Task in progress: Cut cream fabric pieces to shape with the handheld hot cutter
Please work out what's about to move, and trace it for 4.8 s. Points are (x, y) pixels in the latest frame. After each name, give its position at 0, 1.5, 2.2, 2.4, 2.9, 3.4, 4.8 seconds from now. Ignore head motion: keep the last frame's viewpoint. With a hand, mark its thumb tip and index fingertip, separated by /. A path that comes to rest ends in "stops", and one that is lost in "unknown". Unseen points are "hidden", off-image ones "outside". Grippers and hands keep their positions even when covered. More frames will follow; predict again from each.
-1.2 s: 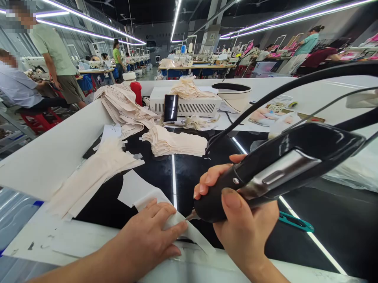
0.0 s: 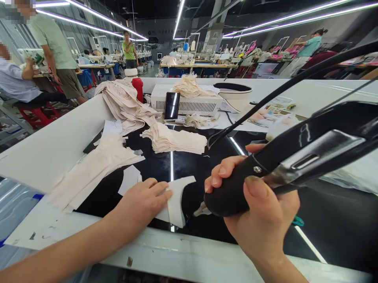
black handheld hot cutter: (289, 157) (282, 180) (280, 165) (278, 166) (262, 159) (270, 164) (251, 152)
cream fabric piece: (165, 195) (160, 200) (158, 198) (158, 197) (159, 196) (169, 202) (173, 209)
left hand: (161, 199)/(171, 195) (189, 227)/(197, 223) (182, 223)/(194, 218) (182, 222)/(194, 218) (184, 220)/(195, 218) (185, 226)/(185, 214) (179, 221)/(184, 211)
right hand: (243, 168)/(250, 150) (250, 195)/(255, 181) (242, 177)/(248, 158) (237, 175)/(244, 157) (222, 166)/(233, 151) (226, 172)/(235, 155) (206, 157)/(216, 153)

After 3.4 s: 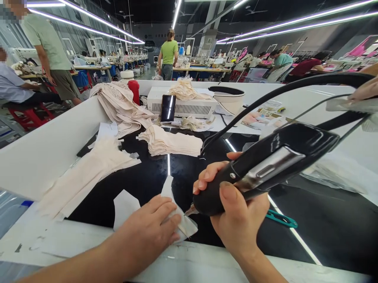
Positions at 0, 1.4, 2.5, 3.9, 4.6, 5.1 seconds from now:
black handheld hot cutter: (262, 166) (235, 152) (239, 149) (237, 138) (344, 152) (344, 152)
cream fabric piece: (165, 206) (169, 213) (161, 225) (158, 223) (156, 213) (161, 221)
teal thread snips: (279, 218) (279, 218) (279, 218) (279, 218) (279, 218) (296, 231)
left hand: (182, 231)/(181, 218) (176, 226)/(180, 215) (164, 205)/(170, 205) (159, 198)/(170, 197) (155, 199)/(168, 204) unknown
right hand: (220, 177)/(229, 159) (201, 161)/(211, 157) (203, 159)/(214, 145) (201, 149)/(216, 140) (256, 215)/(251, 193) (263, 218)/(258, 220)

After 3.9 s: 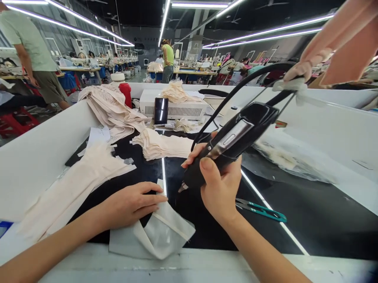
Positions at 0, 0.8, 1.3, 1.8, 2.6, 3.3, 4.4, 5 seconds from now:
black handheld hot cutter: (232, 141) (327, 153) stops
cream fabric piece: (157, 230) (153, 220) (159, 228) (167, 241) (180, 259) (175, 259) (176, 263) (174, 265)
teal thread snips: (260, 210) (260, 210) (280, 223) (339, 257) (237, 272) outside outside outside
right hand: (197, 153)/(210, 144) (250, 213)/(244, 191) (255, 215)/(251, 217) (294, 241)/(258, 216) (231, 266)/(207, 240) (223, 271)/(191, 264) (222, 273)/(194, 277) (218, 274)/outside

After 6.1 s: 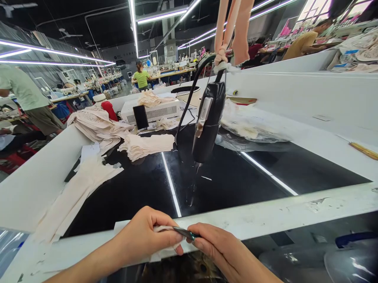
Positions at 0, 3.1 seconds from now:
cream fabric piece: (161, 238) (148, 151)
left hand: (180, 236)/(185, 250) (131, 138)/(132, 142)

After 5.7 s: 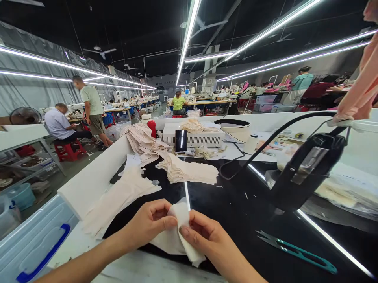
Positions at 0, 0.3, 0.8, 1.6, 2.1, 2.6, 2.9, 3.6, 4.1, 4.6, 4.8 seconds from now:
black handheld hot cutter: (307, 171) (307, 171) (307, 171) (307, 171) (307, 171) (307, 171) (283, 168) (228, 166) stops
cream fabric piece: (178, 232) (172, 235) (170, 228) (161, 246) (192, 251) (214, 267) (215, 267) (217, 260) (223, 274) (223, 277) (223, 280)
left hand: (180, 218)/(172, 220) (177, 216)/(174, 219) (158, 211)/(166, 219) (163, 203)/(158, 216) (197, 224)/(197, 230) (212, 250)/(217, 251) (216, 250)/(218, 250) (223, 258)/(224, 253) (225, 259)/(222, 257) (222, 258)/(220, 258) (219, 260)/(220, 257)
right hand: (179, 224)/(180, 231) (174, 256)/(179, 251) (188, 231)/(192, 249) (169, 262)/(194, 281) (227, 282)/outside (273, 231)/(279, 215) (267, 183)/(268, 167) (232, 174)/(235, 168) (232, 177)/(236, 166) stops

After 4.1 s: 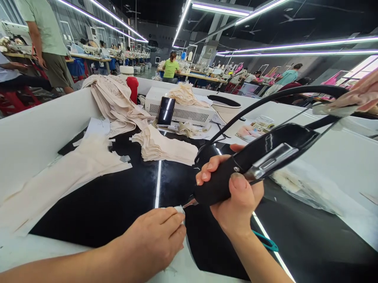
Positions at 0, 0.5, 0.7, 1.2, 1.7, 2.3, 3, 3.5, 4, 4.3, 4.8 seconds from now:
cream fabric piece: (180, 248) (180, 251) (179, 252) (178, 251) (178, 252) (179, 253) (159, 223) (145, 208) (143, 205) stops
left hand: (185, 235)/(183, 231) (183, 236)/(181, 232) (179, 235)/(181, 231) (177, 235)/(181, 228) (177, 235)/(182, 227) (179, 235)/(180, 226) (163, 207)/(166, 200) (185, 259)/(187, 242) (178, 254)/(182, 234) stops
right hand: (230, 166)/(231, 149) (231, 171)/(232, 150) (231, 171)/(232, 150) (232, 171)/(233, 152) (227, 173)/(229, 155) (218, 175)/(223, 151) (289, 206)/(281, 170) (272, 216)/(268, 178) (270, 219)/(265, 176) (265, 216)/(263, 183) (264, 215)/(264, 178)

